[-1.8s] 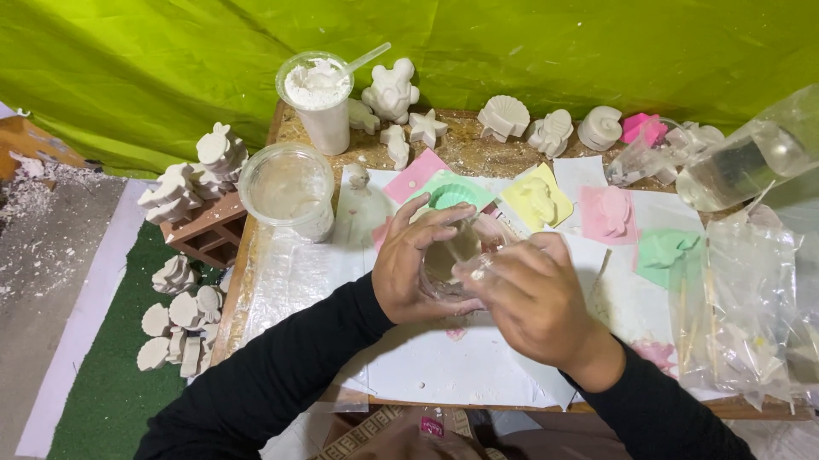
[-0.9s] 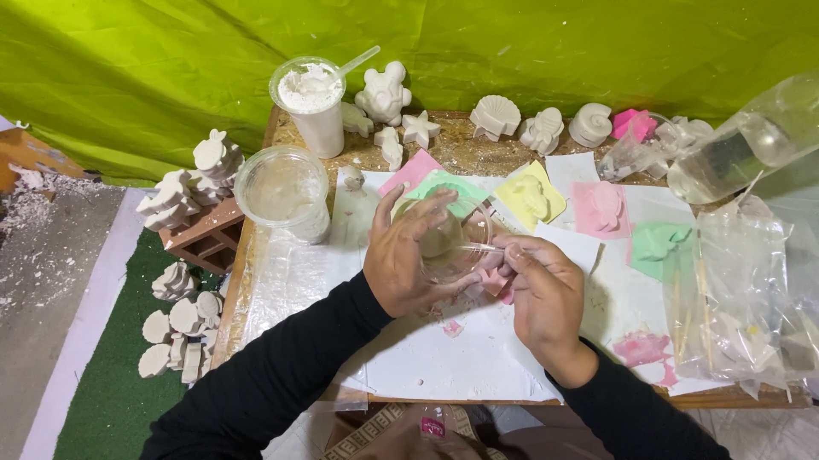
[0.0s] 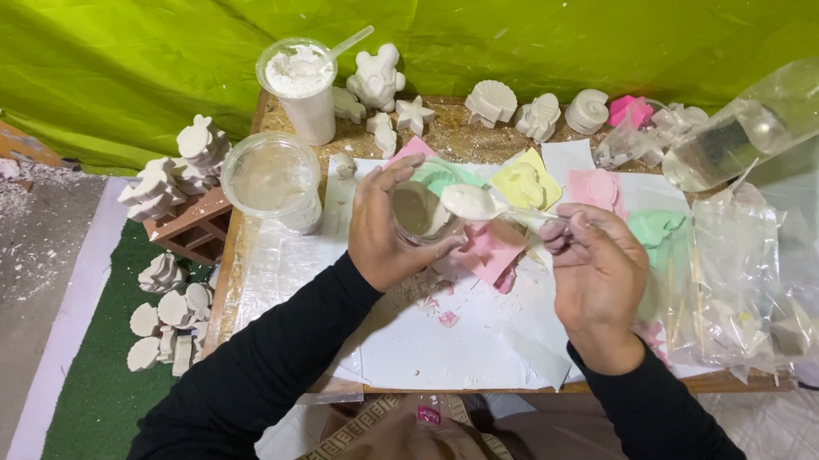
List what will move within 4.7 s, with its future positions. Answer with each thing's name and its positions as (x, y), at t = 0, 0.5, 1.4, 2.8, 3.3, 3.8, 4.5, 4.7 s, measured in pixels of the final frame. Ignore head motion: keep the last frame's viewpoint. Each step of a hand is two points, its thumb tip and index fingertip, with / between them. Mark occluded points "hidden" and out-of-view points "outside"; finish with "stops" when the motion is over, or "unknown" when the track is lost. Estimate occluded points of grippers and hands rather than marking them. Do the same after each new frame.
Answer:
clear plastic mixing cup of wet plaster: (424, 207) (420, 199) (419, 199) (424, 202) (441, 230) (450, 235) (437, 218) (425, 203)
plaster-coated clear plastic spoon: (509, 211) (538, 236) (518, 256) (509, 245) (505, 234) (485, 243) (491, 221) (534, 220)
left hand: (461, 235)/(411, 171) (455, 228)/(396, 162) (454, 225)/(396, 165) (458, 233)/(408, 169) (474, 260)/(439, 192) (483, 261)/(456, 216) (472, 250)/(426, 181) (460, 233)/(408, 166)
right hand: (579, 217)/(568, 206) (601, 251)/(598, 246) (540, 277)/(528, 277) (548, 235)/(529, 246) (556, 264)/(543, 265) (502, 243)/(487, 232) (556, 229)/(545, 218) (607, 237)/(608, 228)

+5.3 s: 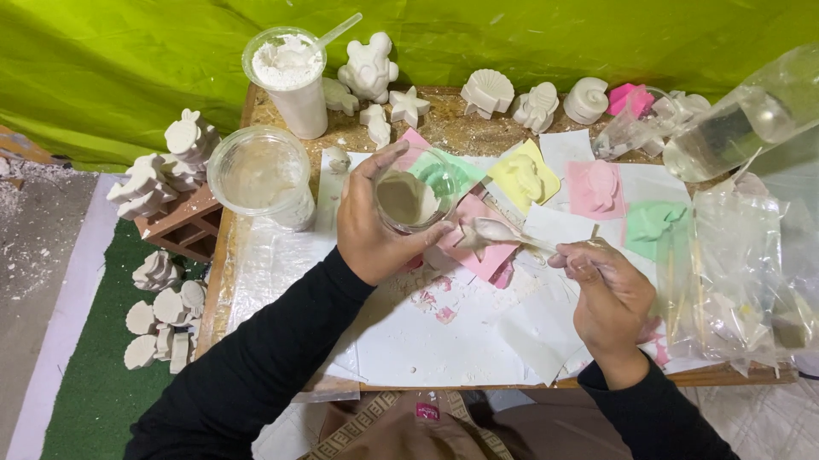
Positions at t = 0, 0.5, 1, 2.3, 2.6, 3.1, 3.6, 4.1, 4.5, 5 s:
clear plastic mixing cup of wet plaster: (413, 193) (414, 194) (415, 193) (449, 235) (448, 237) (439, 223) (438, 221) (445, 229) (447, 232) (431, 209)
plaster-coated clear plastic spoon: (527, 240) (519, 245) (515, 243) (464, 251) (465, 247) (479, 224) (460, 238) (456, 240) (467, 235) (489, 217)
left hand: (449, 221)/(391, 159) (449, 222)/(391, 158) (450, 222)/(392, 157) (479, 269)/(455, 215) (482, 266)/(453, 217) (472, 255)/(435, 186) (470, 256)/(437, 186) (474, 265)/(447, 206) (476, 268)/(451, 207) (464, 243)/(423, 169)
right hand: (575, 258)/(564, 253) (559, 260)/(541, 259) (548, 254)/(531, 252) (457, 269)/(451, 264) (483, 250)/(465, 242) (526, 228)/(514, 216) (476, 262)/(468, 259) (471, 260)/(469, 260) (487, 238)/(473, 228) (552, 227)/(541, 216)

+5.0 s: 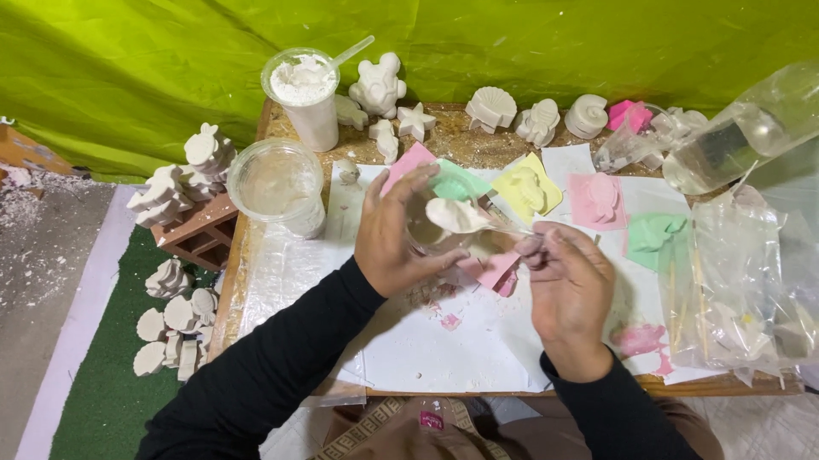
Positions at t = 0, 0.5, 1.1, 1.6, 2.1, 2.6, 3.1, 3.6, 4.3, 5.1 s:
clear plastic mixing cup of wet plaster: (436, 217) (422, 201) (421, 200) (421, 199) (422, 200) (421, 199) (420, 199) (420, 200) (449, 237) (451, 233)
plaster-coated clear plastic spoon: (491, 226) (527, 252) (524, 256) (519, 258) (526, 249) (527, 245) (528, 239) (520, 249) (468, 247) (479, 227)
left hand: (468, 250)/(429, 179) (455, 231)/(404, 164) (456, 231)/(404, 164) (456, 232)/(403, 161) (456, 231)/(403, 161) (454, 233)/(402, 162) (454, 231)/(403, 162) (455, 232)/(402, 161) (479, 273)/(458, 214) (480, 271)/(456, 212)
right hand: (553, 235)/(541, 225) (570, 271)/(557, 266) (562, 276)/(550, 276) (565, 267)/(544, 270) (567, 259)/(546, 259) (545, 249)/(536, 255) (546, 243)/(536, 250) (549, 251)/(536, 259) (479, 261)/(476, 255) (455, 252)/(443, 247)

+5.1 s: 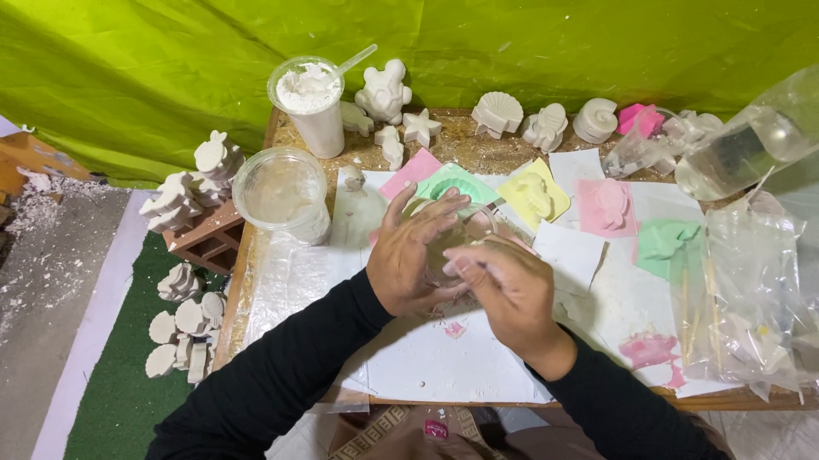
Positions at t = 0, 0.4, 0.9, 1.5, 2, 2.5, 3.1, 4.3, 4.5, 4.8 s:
clear plastic mixing cup of wet plaster: (454, 241) (442, 233) (423, 207) stops
plaster-coated clear plastic spoon: (484, 235) (489, 226) (536, 262) (522, 264) (519, 263) (530, 269) (536, 275) (545, 264) (544, 264) (548, 252)
left hand: (484, 280)/(459, 220) (477, 260)/(437, 193) (458, 235)/(401, 167) stops
right hand: (458, 260)/(446, 255) (552, 229)/(539, 222) (584, 282)/(569, 277) (552, 289)/(540, 286) (543, 283)/(531, 282) (557, 283)/(546, 286) (568, 289)/(550, 292) (581, 267)/(566, 272) (580, 267)/(565, 272) (581, 257)/(567, 263)

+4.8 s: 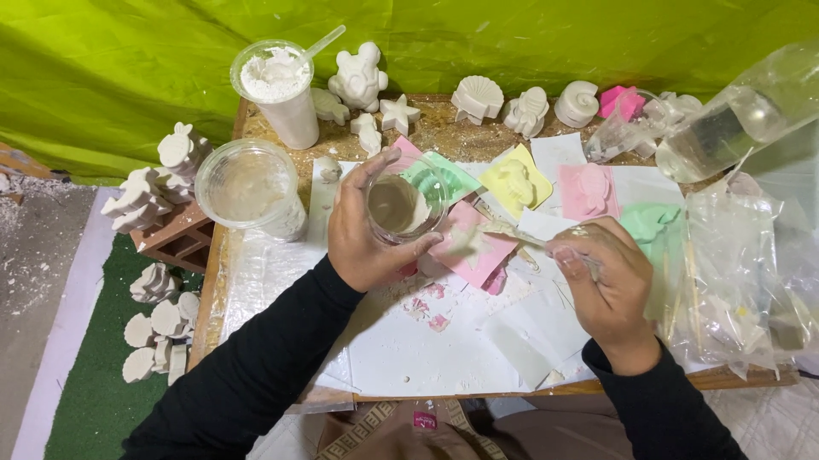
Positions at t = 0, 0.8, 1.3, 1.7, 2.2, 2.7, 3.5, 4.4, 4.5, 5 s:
clear plastic mixing cup of wet plaster: (404, 201) (407, 202) (409, 203) (408, 202) (408, 201) (420, 218) (441, 248) (422, 215) stops
plaster-coated clear plastic spoon: (530, 241) (514, 240) (501, 237) (506, 248) (518, 256) (511, 241) (453, 259) (513, 259) (512, 259) (507, 264)
left hand: (441, 230)/(381, 161) (440, 232)/(380, 160) (441, 234)/(381, 160) (441, 234)/(381, 162) (442, 233)/(382, 163) (454, 265)/(413, 178) (459, 287)/(448, 221) (451, 255)/(409, 176) stops
right hand: (564, 246)/(549, 252) (548, 243)/(532, 248) (521, 236)/(514, 241) (531, 246)/(520, 253) (549, 264)/(537, 268) (582, 275)/(561, 272) (466, 269)/(452, 264) (542, 282)/(531, 283) (541, 282)/(532, 281) (538, 281)/(523, 279)

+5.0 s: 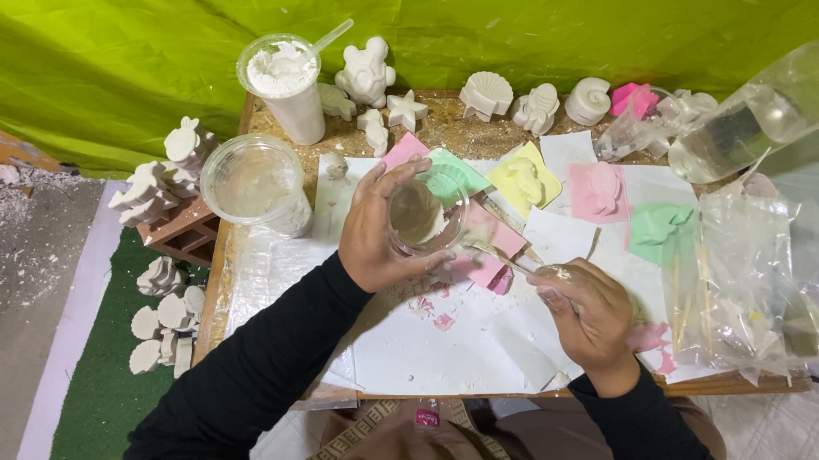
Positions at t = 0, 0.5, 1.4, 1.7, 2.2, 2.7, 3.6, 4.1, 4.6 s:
clear plastic mixing cup of wet plaster: (426, 212) (427, 212) (409, 212) (432, 207) (368, 152) (347, 157) stops
plaster-coated clear plastic spoon: (513, 264) (551, 234) (459, 226) (460, 207) (380, 148) (349, 149) stops
left hand: (458, 253)/(413, 172) (455, 260)/(413, 170) (420, 294)/(393, 161) (311, 322)/(287, 138) (278, 326)/(252, 181) (426, 235)/(415, 213) (441, 249)/(442, 235) stops
right hand: (546, 284)/(530, 281) (624, 266)/(606, 263) (461, 240)/(459, 216) (459, 221)/(464, 217) (365, 182)/(375, 172) (515, 224)/(509, 202) (521, 237)/(514, 223) (524, 239)/(518, 223) (524, 244)/(516, 227)

